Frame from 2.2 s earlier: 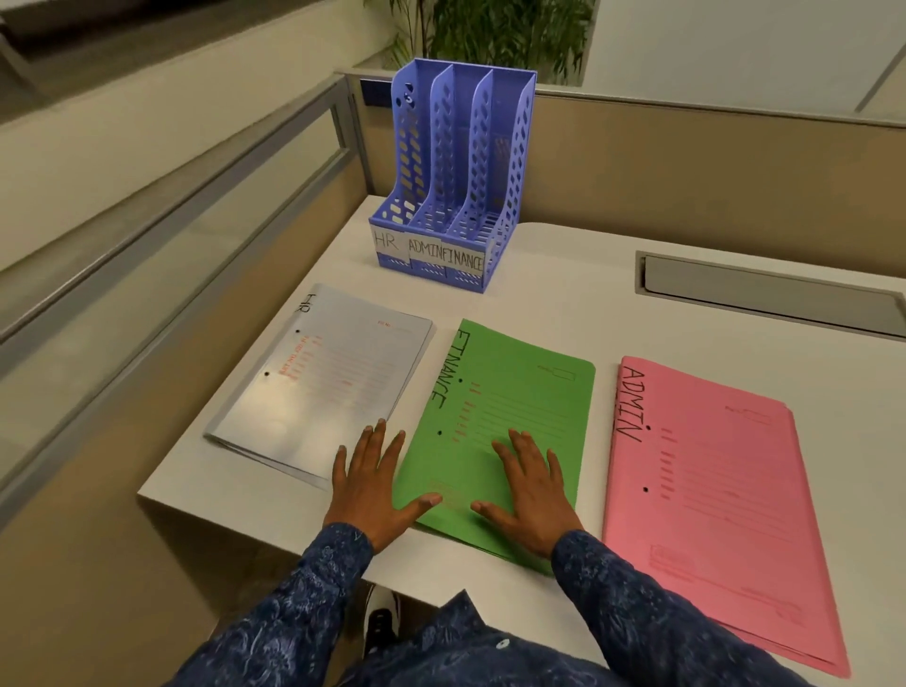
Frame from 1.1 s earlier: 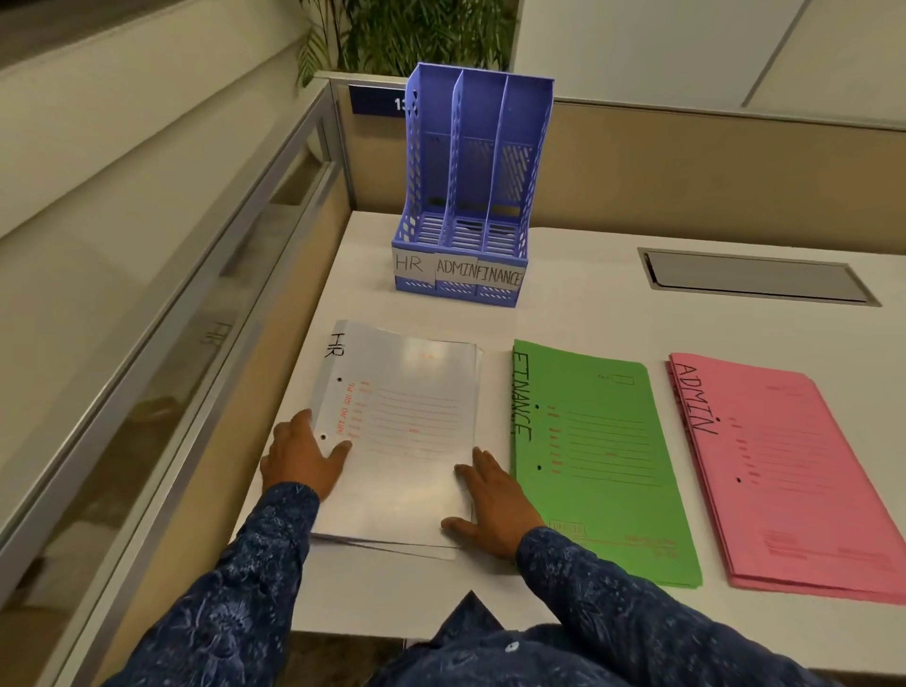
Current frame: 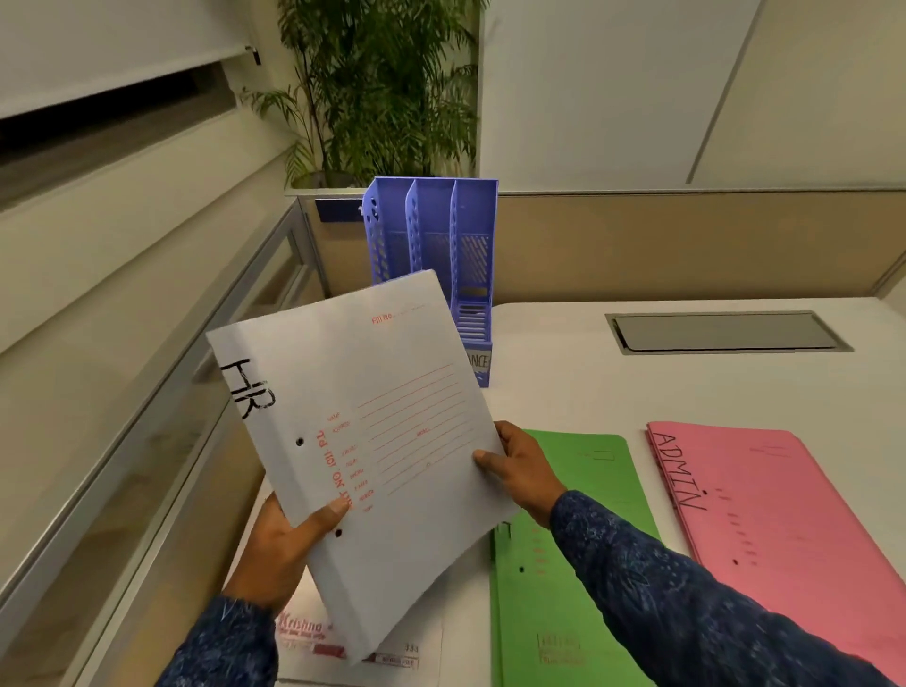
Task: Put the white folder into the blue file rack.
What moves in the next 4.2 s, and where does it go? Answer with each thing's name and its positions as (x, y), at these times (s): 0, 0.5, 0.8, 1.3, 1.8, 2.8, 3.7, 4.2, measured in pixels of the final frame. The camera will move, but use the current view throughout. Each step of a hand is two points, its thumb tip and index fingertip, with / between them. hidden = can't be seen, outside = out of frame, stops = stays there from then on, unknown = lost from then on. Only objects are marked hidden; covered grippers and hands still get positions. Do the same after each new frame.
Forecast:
white HR folder with orange print: (371, 450) (295, 296) (305, 214) (323, 196) (355, 200) (359, 213) (363, 243) (363, 243)
left hand: (348, 518)/(338, 466) (302, 363)/(296, 341) (312, 282)/(301, 271) (339, 261)/(326, 241) (354, 250)/(340, 235) (373, 272)/(357, 266) (362, 367)/(329, 345) (339, 512)/(290, 475)
right hand: (477, 453)/(475, 437) (401, 361)/(432, 323) (366, 306)/(393, 283) (358, 277)/(374, 272) (359, 317)/(379, 292) (373, 328)/(382, 315) (391, 393)/(403, 350) (413, 539)/(430, 475)

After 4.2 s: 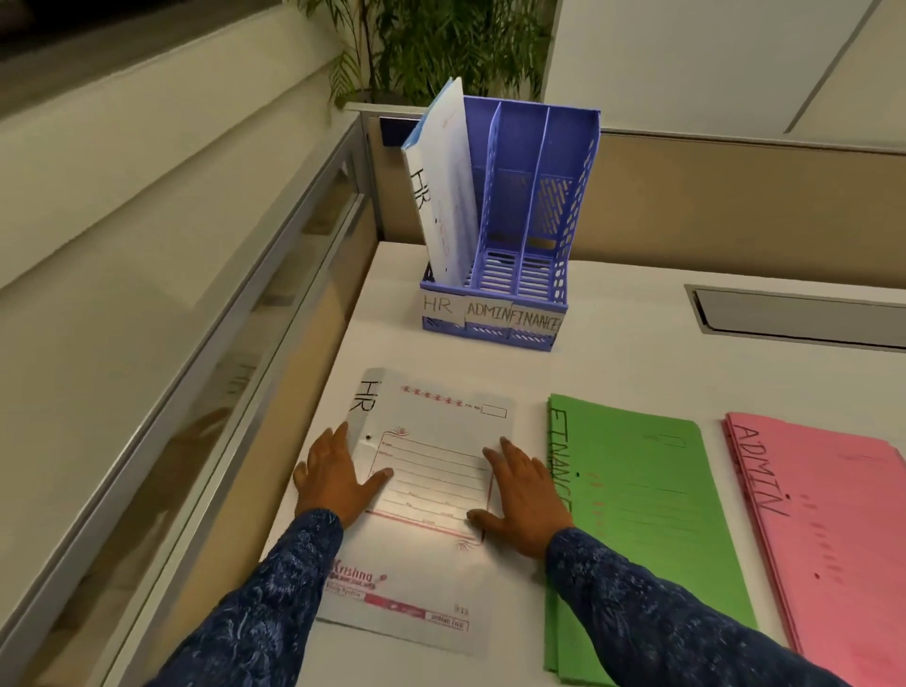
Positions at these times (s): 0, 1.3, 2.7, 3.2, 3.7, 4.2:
white HR folder with red box: (418, 499) (403, 393) (414, 103) (440, 110) (421, 129) (421, 128)
left hand: (391, 469)/(341, 423) (332, 429)/(317, 403) (439, 140)/(418, 130) (455, 148)/(439, 149) (443, 168)/(425, 166) (447, 171)/(427, 166)
right hand: (468, 508)/(488, 443) (476, 462)/(499, 415) (444, 215)/(454, 210) (447, 292)/(470, 257) (446, 301)/(469, 268) (463, 272)/(478, 266)

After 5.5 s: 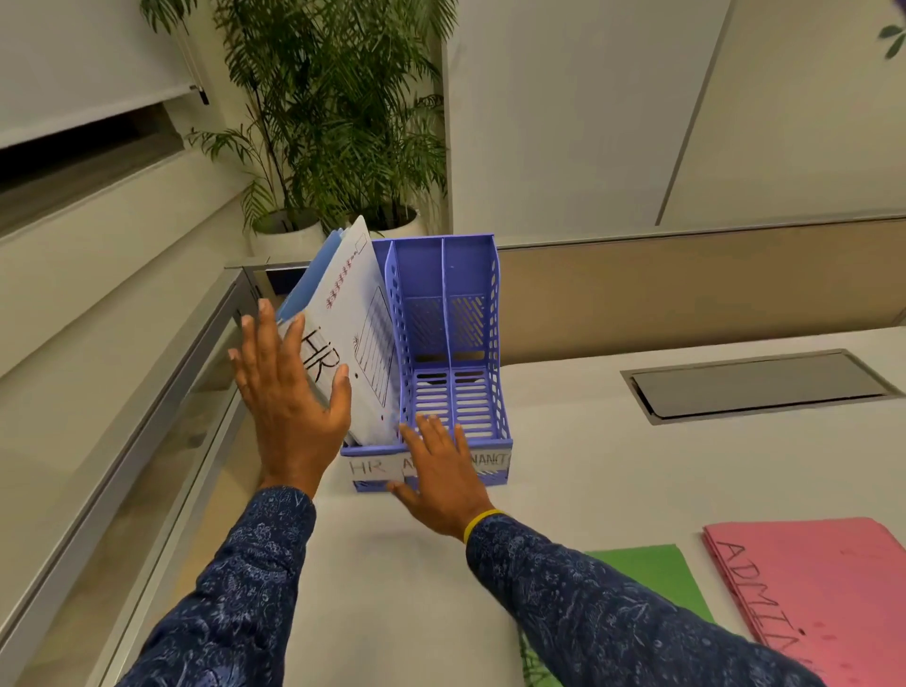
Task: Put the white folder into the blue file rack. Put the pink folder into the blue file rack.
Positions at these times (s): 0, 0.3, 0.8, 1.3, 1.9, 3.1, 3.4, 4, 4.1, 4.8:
pink ADMIN folder with red print: (821, 595) (821, 595) (821, 595) (821, 595) (821, 595) (821, 595) outside outside outside (530, 584)
left hand: (347, 374)/(295, 325) (441, 548)/(397, 483) outside/(503, 681) outside outside outside outside/(792, 664) (839, 684)/(825, 641) (806, 669)/(792, 625) (500, 633)/(481, 587)
right hand: (391, 480)/(407, 422) (472, 557)/(487, 485) outside/(665, 652) outside outside outside outside outside outside (614, 574)/(628, 511)

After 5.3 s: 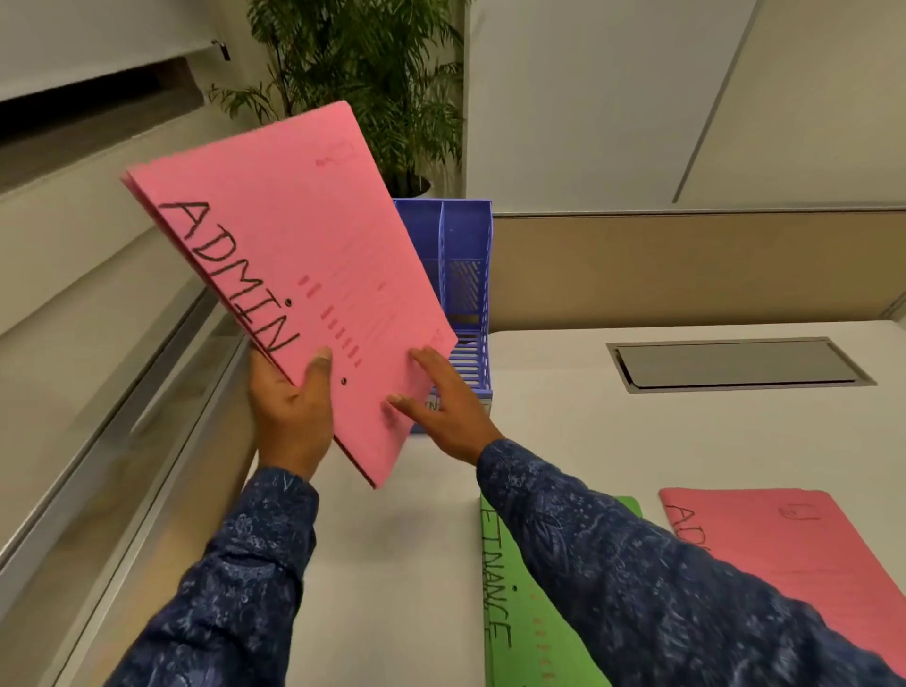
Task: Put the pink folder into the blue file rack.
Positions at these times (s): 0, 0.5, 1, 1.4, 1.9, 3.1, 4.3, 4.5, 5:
pink ADMIN folder with red print: (311, 276) (323, 220) (357, 232) (353, 227) (381, 273) (417, 322) stops
pink ADMIN folder with black box: (786, 559) (786, 559) (786, 559) (786, 559) (786, 559) (786, 559) (786, 559) (718, 592) (720, 577)
left hand: (325, 351)/(286, 318) (340, 282)/(307, 251) (371, 290)/(350, 273) (374, 292)/(353, 277) (386, 329)/(350, 303) (547, 591)/(500, 508) outside/(737, 615) (815, 657)/(735, 593) (787, 636)/(791, 605)
right hand: (390, 396)/(414, 350) (395, 362)/(406, 338) (385, 379)/(408, 343) (397, 370)/(407, 353) (394, 382)/(413, 371) (595, 582)/(620, 520) outside outside outside

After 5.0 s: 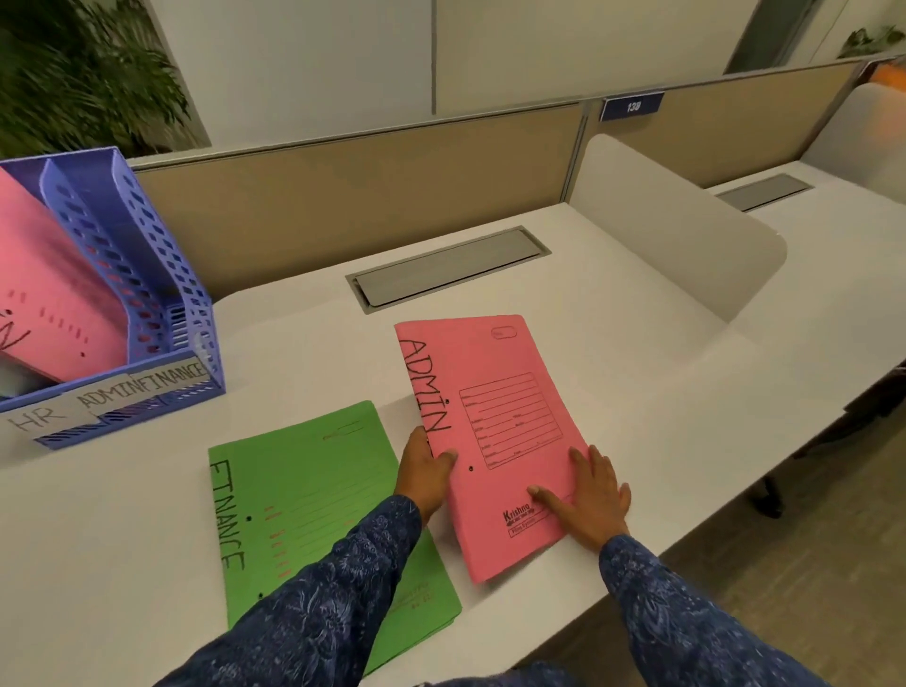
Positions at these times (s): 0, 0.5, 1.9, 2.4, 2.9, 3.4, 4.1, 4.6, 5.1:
pink ADMIN folder with black box: (488, 436) (385, 436) outside outside outside outside outside outside (32, 244)
left hand: (449, 453)/(449, 430) (280, 488)/(272, 450) outside outside outside outside outside outside (2, 304)/outside
right hand: (534, 486)/(575, 447) (437, 435)/(445, 422) outside outside/(20, 316) (70, 365)/(92, 332) (95, 360)/(109, 354) (62, 364)/(89, 333) (58, 362)/(86, 341) (62, 364)/(93, 350)

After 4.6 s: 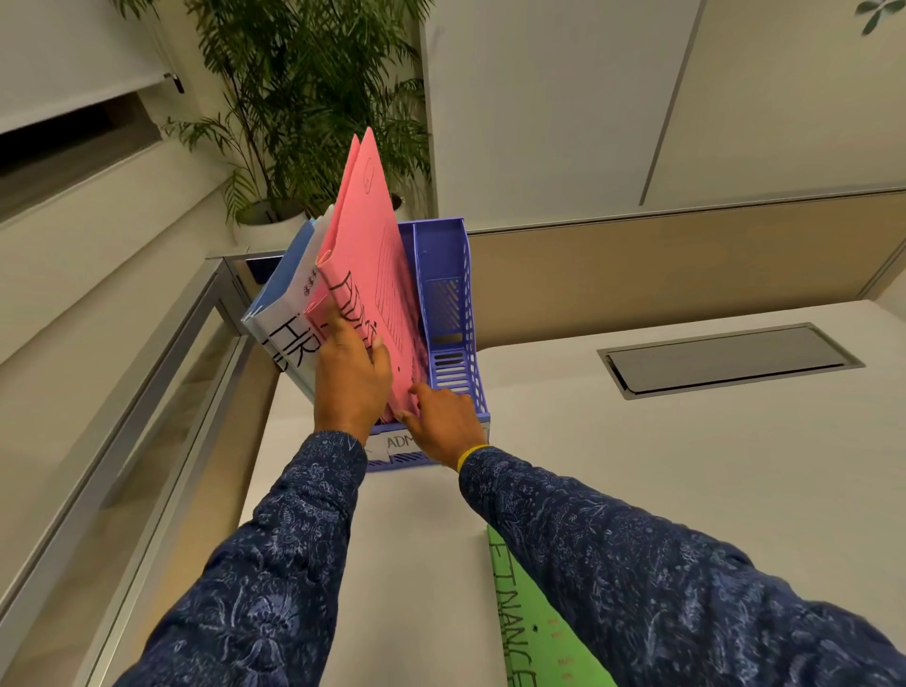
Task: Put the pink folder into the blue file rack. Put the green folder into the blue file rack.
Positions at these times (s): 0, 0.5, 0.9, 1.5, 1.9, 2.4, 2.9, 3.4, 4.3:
pink ADMIN folder with black box: (371, 269) (386, 294) (388, 301) (378, 314) (374, 323) stops
green FINANCE folder: (542, 635) (542, 635) (542, 635) (542, 635) (542, 635) (542, 635) (542, 635) (542, 635) outside
left hand: (374, 335)/(335, 302) (384, 354)/(353, 325) (390, 354)/(342, 306) (351, 353)/(333, 301) (396, 419)/(353, 353) (505, 606)/(451, 518) outside/(489, 620) (550, 675)/(505, 642) outside/(523, 633)
right hand: (399, 409)/(413, 391) (398, 411)/(415, 399) (396, 409)/(412, 396) (390, 438)/(398, 377) (432, 469)/(443, 400) (560, 604)/(568, 513) outside/(674, 629) outside/(677, 640) outside/(682, 638)

